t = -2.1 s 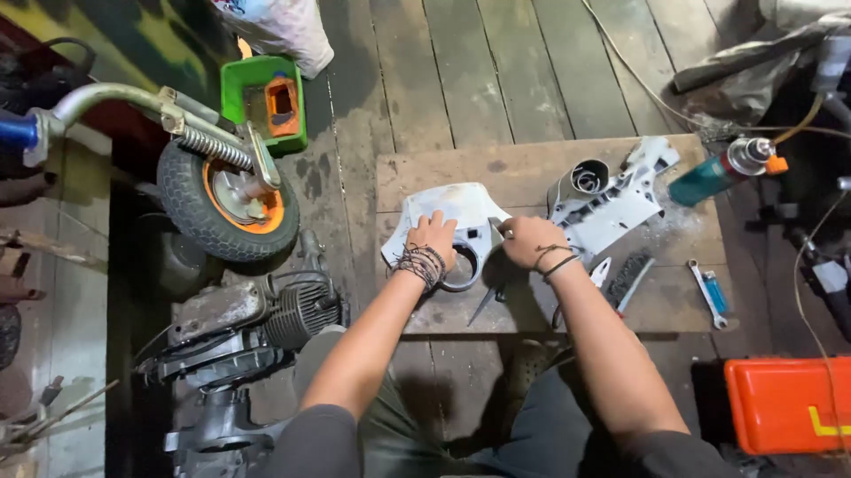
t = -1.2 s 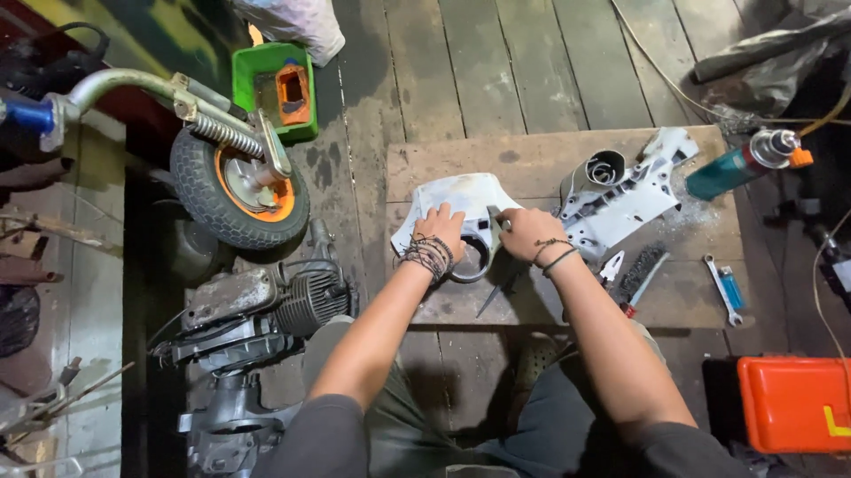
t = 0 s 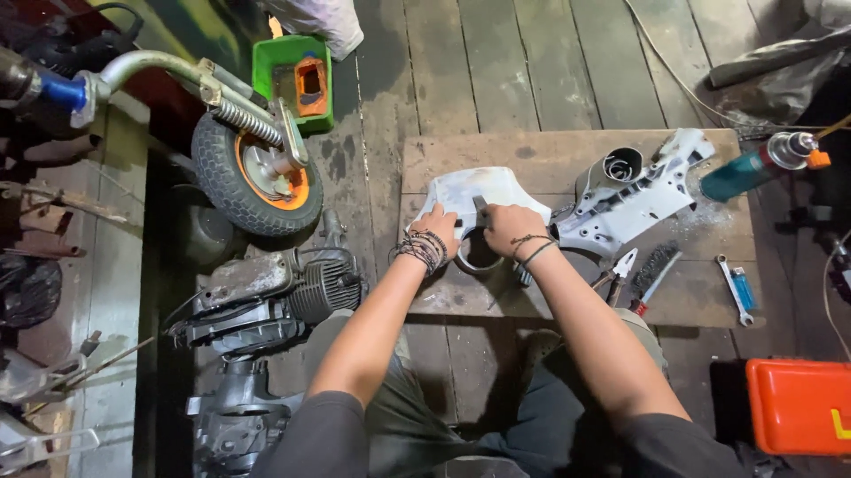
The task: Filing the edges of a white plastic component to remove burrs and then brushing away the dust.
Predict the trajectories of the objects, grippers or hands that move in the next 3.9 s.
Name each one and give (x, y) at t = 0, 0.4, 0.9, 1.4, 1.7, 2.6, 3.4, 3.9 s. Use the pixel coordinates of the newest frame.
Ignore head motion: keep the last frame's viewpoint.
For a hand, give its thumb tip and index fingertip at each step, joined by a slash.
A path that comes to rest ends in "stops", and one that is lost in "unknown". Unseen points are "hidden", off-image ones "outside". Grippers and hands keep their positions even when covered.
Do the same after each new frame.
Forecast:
flat metal file: (481, 207) (480, 208) (483, 216) (489, 211) (493, 210) (502, 208) (505, 208) (499, 205)
right hand: (489, 229)/(490, 214) (489, 228)/(489, 214) (490, 239)/(493, 222) (498, 235)/(498, 218) (500, 233)/(499, 216) (512, 230)/(509, 214) (514, 231)/(510, 213) (507, 234)/(506, 214)

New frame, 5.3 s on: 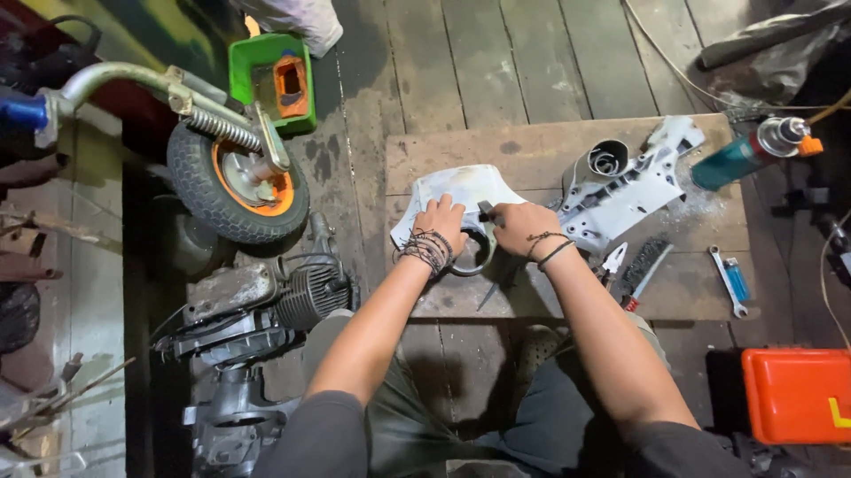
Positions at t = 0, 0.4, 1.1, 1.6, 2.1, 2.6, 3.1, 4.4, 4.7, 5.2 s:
flat metal file: (488, 210) (486, 203) (503, 200) (494, 211) (496, 203) (502, 207) (497, 205) (470, 204) (450, 202) (463, 220)
left hand: (464, 236)/(456, 213) (464, 235)/(457, 212) (466, 234)/(457, 213) (464, 234)/(456, 214) (464, 233)/(456, 212) (465, 236)/(456, 213) (462, 235)/(452, 216) (474, 205)/(461, 193) (444, 198)/(441, 189) (443, 224)/(443, 209)
right hand: (500, 228)/(498, 216) (495, 226)/(496, 212) (512, 219)/(515, 192) (511, 232)/(514, 222) (512, 230)/(512, 213) (517, 233)/(514, 220) (511, 230)/(509, 212) (484, 233)/(491, 215) (458, 241)/(465, 218) (475, 237)/(485, 209)

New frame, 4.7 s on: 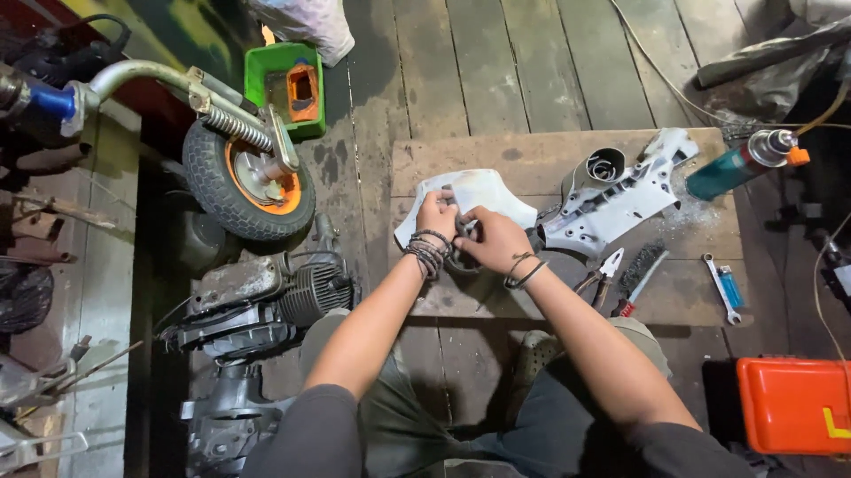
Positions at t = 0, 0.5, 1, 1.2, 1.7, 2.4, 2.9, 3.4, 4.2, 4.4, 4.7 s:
flat metal file: (455, 208) (468, 226) (466, 227) (468, 225) (466, 225) (463, 225) (460, 227) (462, 227) stops
left hand: (449, 205)/(446, 196) (447, 230)/(448, 215) (441, 230)/(438, 221) (446, 237)/(443, 224) (442, 238)/(439, 224) (434, 244)/(430, 223) (426, 241)/(422, 219) (426, 241)/(423, 221) (444, 231)/(445, 216) stops
right hand: (462, 246)/(469, 224) (479, 243)/(489, 216) stops

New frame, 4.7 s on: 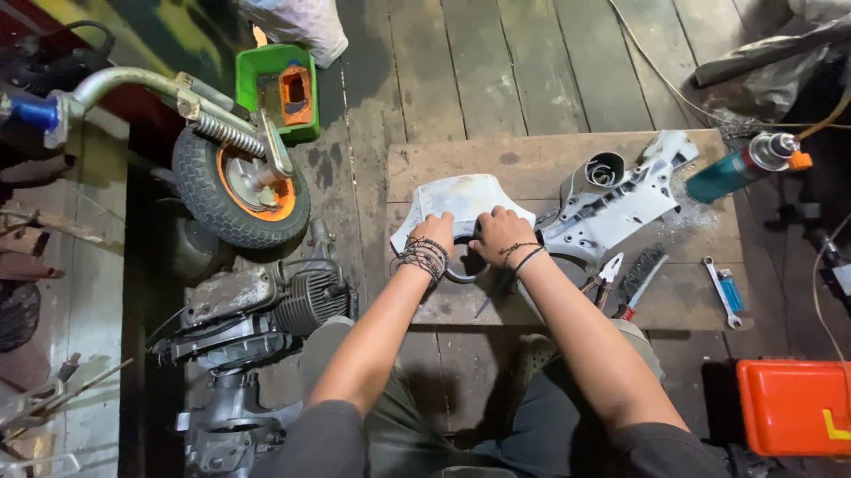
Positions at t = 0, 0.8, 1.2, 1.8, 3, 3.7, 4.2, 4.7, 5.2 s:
flat metal file: (464, 227) (461, 228) (465, 227) (465, 228) (469, 199) (512, 213) (463, 211) (501, 198) (503, 194)
left hand: (440, 232)/(445, 221) (439, 230)/(439, 215) (446, 232)/(448, 218) (447, 236)/(448, 216) (461, 196)/(432, 172) (493, 210)/(499, 208) (470, 222)/(476, 221) (505, 214)/(511, 213) (504, 210)/(515, 210)
right hand: (475, 243)/(487, 221) (472, 243)/(483, 222) (473, 243)/(482, 221) (473, 244)/(482, 222) (497, 239)/(492, 226) (538, 247)/(528, 228) (621, 266)/(621, 260) (606, 280)/(620, 275) (616, 262)/(630, 264)

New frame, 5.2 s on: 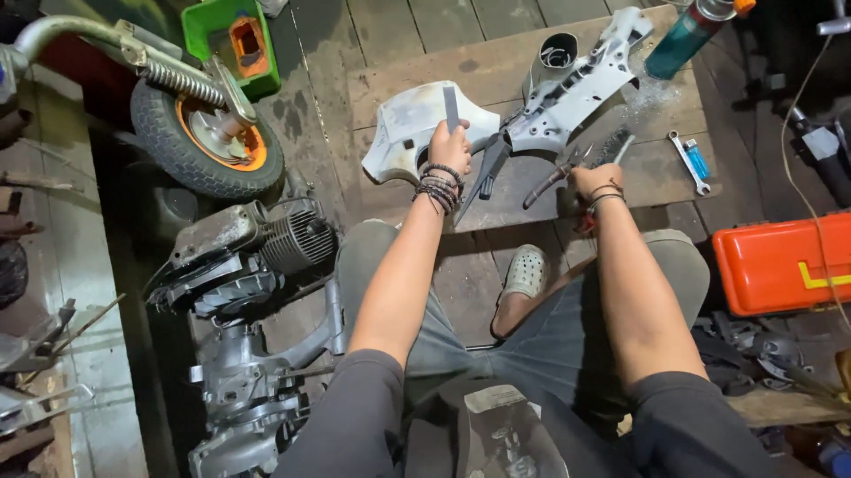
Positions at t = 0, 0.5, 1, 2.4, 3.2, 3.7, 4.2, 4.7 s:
flat metal file: (452, 110) (435, 108) (437, 115) (436, 127) (448, 128) (480, 115) (500, 114) (477, 114)
pliers with dark handles: (561, 173) (592, 137) (515, 118) (475, 115) (493, 129) (560, 126) (517, 173) (515, 185)
left hand: (455, 127)/(466, 126) (440, 123)/(451, 122) (428, 136)/(429, 126) (430, 148)/(442, 145) (442, 148)/(455, 149) (473, 138)/(485, 136) (492, 133)/(501, 132) (472, 133)/(483, 133)
right hand: (576, 173)/(590, 175) (604, 142)/(614, 139) (538, 128)/(543, 109) (488, 130)/(494, 114) (505, 134)/(518, 129) (570, 109)/(564, 111) (528, 173)/(529, 169) (528, 181)/(533, 178)

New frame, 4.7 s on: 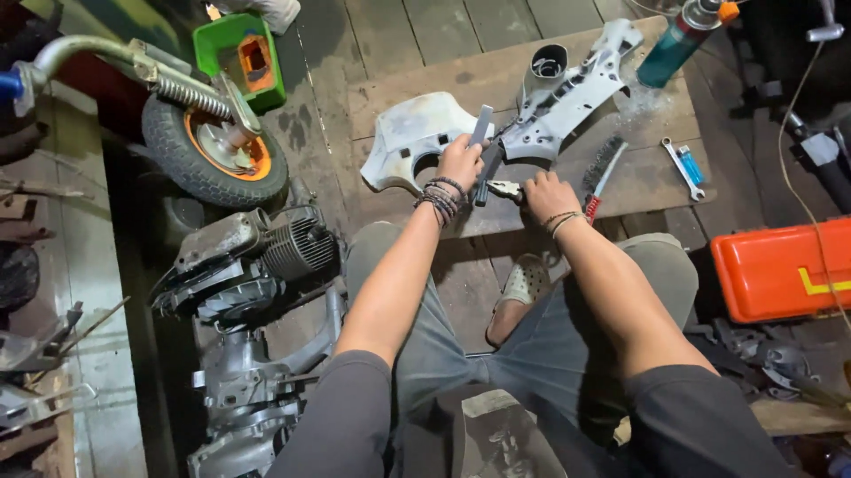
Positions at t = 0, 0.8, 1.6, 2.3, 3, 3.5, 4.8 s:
flat metal file: (480, 127) (461, 127) (436, 114) (412, 120) (439, 146) (444, 149) (437, 124)
wire brush with red handle: (605, 177) (616, 191) (487, 92) (410, 58) (416, 82) (417, 97) (437, 63)
left hand: (476, 145)/(486, 145) (459, 147)/(469, 147) (435, 128)/(446, 142) (401, 139)/(411, 147) (434, 157)/(440, 163) (439, 159)/(448, 170) (427, 146)/(437, 156)
right hand: (532, 191)/(536, 187) (592, 202)/(619, 194) (531, 111)/(544, 106) (491, 129)/(498, 119) (496, 148)/(501, 147) (492, 157)/(502, 148) (518, 123)/(526, 135)

